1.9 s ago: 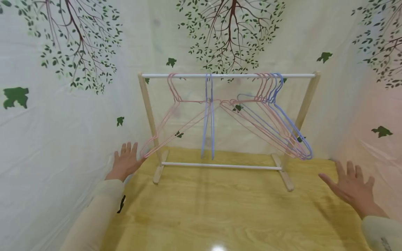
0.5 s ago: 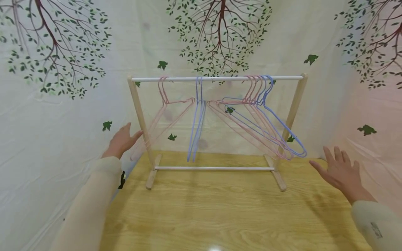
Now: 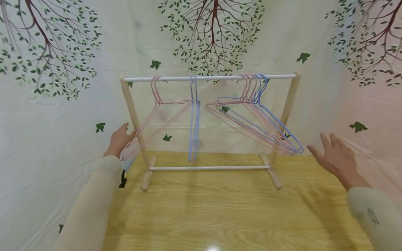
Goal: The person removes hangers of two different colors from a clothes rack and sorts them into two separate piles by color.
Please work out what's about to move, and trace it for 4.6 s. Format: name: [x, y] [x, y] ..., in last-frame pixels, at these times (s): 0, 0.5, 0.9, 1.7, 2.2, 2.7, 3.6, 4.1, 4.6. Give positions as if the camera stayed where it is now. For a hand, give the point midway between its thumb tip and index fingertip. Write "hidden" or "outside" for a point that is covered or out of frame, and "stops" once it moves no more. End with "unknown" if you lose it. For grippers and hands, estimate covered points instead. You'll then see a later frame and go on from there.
blue wire hanger: [263, 114] [263, 114] [263, 114] [263, 114] [261, 116] [261, 116] [276, 112] [295, 123] [314, 133]
right hand: [317, 139] [311, 121] [295, 118] [286, 120] [283, 124] [280, 127] [297, 128] [314, 142] [330, 157]

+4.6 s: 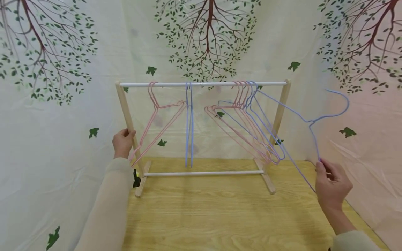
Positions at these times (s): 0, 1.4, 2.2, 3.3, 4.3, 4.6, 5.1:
blue wire hanger: [305, 137] [341, 146] [304, 177] [302, 192] stops
right hand: [320, 160] [349, 171] [319, 192] [322, 191] [304, 133] [289, 123] [273, 123]

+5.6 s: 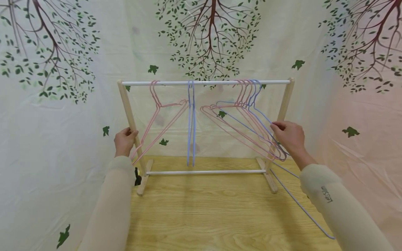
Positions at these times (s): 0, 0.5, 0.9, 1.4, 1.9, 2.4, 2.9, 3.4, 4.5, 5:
blue wire hanger: [255, 119] [259, 115] [268, 115] [278, 118] [289, 130] [300, 140] [310, 146] [330, 142] [314, 162] [293, 175]
right hand: [272, 125] [278, 122] [286, 123] [296, 127] [305, 143] [315, 156] [326, 163] [345, 163] [335, 180] [317, 191]

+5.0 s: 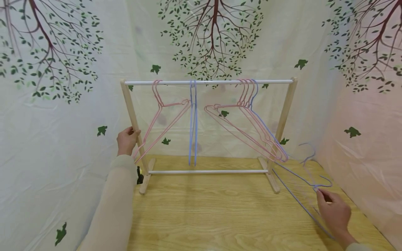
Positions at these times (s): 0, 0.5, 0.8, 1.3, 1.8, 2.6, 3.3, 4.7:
blue wire hanger: [303, 178] [303, 187] [302, 191] stops
blue wire hanger: [252, 119] [252, 119] [252, 119] [252, 119] [252, 119] [252, 118] [255, 118] [273, 127]
right hand: [320, 191] [319, 197] [330, 196] [318, 147] [281, 124] [265, 127] [269, 126] [287, 140]

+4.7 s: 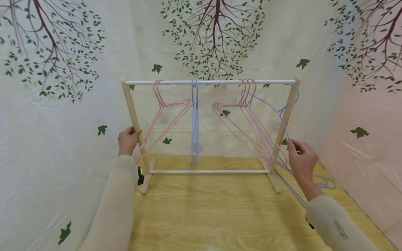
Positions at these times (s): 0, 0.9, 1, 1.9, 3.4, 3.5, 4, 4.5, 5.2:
blue wire hanger: [274, 127] [296, 140] [300, 142] [333, 146] [327, 163] [322, 167] [309, 177] [301, 181] [302, 187]
right hand: [289, 139] [310, 157] [313, 159] [344, 166] [342, 179] [337, 181] [325, 189] [321, 195] [337, 193]

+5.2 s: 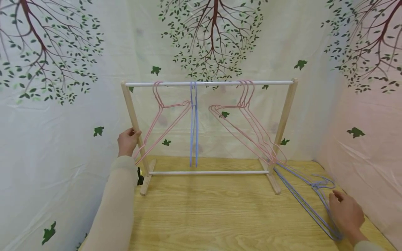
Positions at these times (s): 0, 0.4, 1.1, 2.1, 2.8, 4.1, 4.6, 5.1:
pink wire hanger: [249, 120] [249, 120] [249, 120] [249, 120] [249, 120] [263, 120] [272, 128] [280, 136]
right hand: [334, 191] [327, 172] [295, 129] [264, 126] [263, 127] [275, 133] [283, 142] [289, 151]

